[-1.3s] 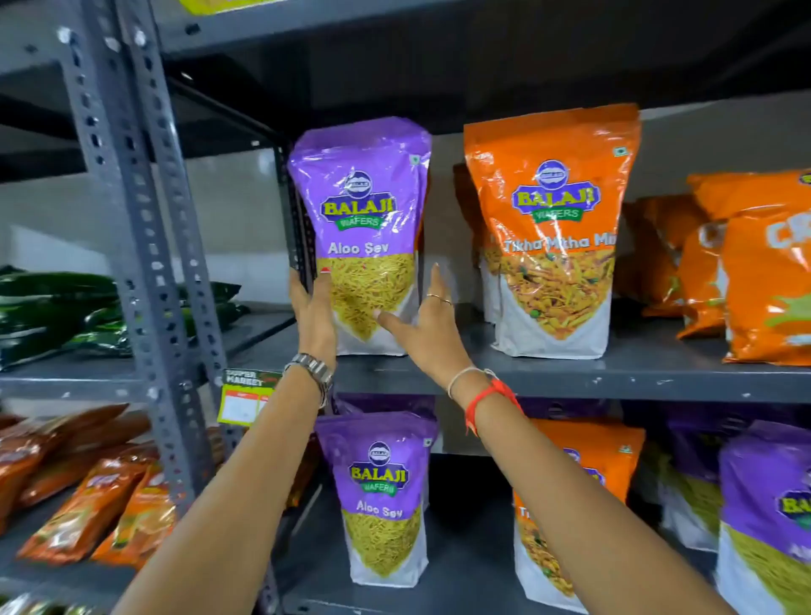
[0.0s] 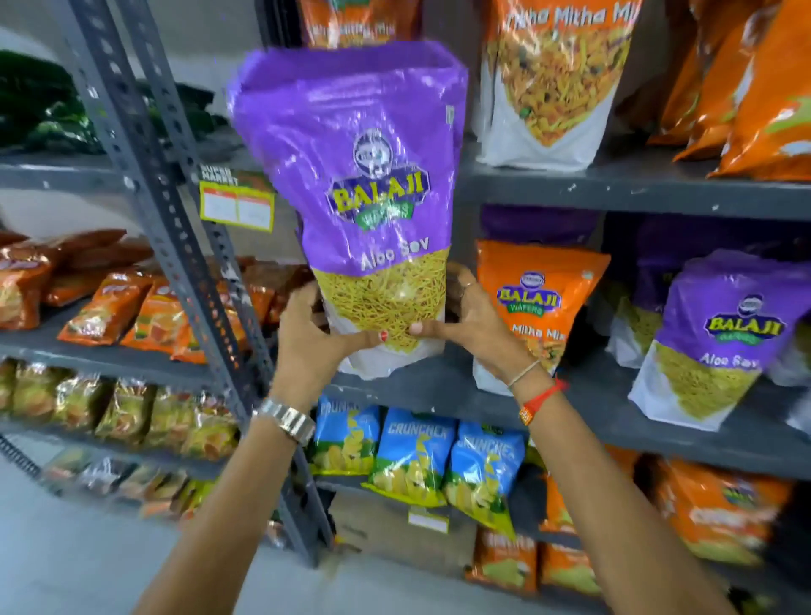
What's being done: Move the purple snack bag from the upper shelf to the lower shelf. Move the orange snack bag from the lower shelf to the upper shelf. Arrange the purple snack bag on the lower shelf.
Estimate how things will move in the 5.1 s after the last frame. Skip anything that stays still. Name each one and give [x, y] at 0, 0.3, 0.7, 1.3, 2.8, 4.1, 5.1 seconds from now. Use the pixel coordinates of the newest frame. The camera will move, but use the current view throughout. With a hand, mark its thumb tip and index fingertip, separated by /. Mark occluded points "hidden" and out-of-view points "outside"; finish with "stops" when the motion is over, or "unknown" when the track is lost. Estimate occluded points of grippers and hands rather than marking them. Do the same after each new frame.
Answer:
purple Balaji Aloo Sev snack bag: [367, 216] [405, 333] [418, 329] [430, 341] stops
orange Balaji Tikha Mitha Mix bag: [532, 311] [532, 311] [532, 311] [532, 311] [480, 143] [349, 56] [350, 66]
left hand: [388, 333]/[349, 290] [427, 421]/[390, 401] [439, 399]/[396, 381] [482, 381]/[465, 361] [464, 219]/[425, 187] [338, 95]/[311, 90] [374, 320]/[366, 313]
right hand: [413, 333]/[427, 276] [446, 414]/[451, 369] [450, 398]/[464, 356] [524, 386]/[560, 369] [500, 242]/[525, 219] [354, 111]/[393, 108] [455, 335]/[468, 315]

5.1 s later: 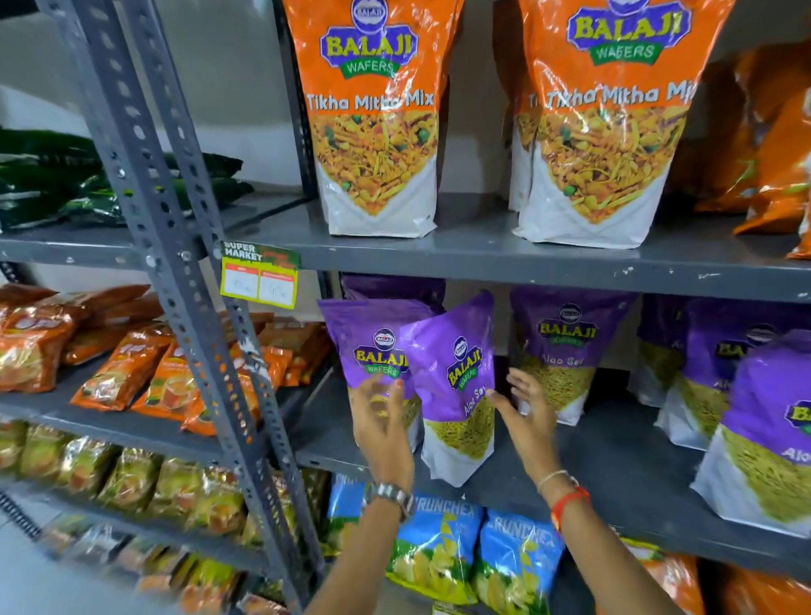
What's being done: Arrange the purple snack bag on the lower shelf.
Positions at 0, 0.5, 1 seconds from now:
purple Balaji Aloo Sev snack bag: [456, 387] [454, 384] [513, 374]
left hand: [398, 383]/[390, 376] [461, 442]/[424, 414] [494, 425]/[481, 397]
right hand: [487, 395]/[502, 371] [477, 428]/[484, 384] [528, 413]/[548, 392]

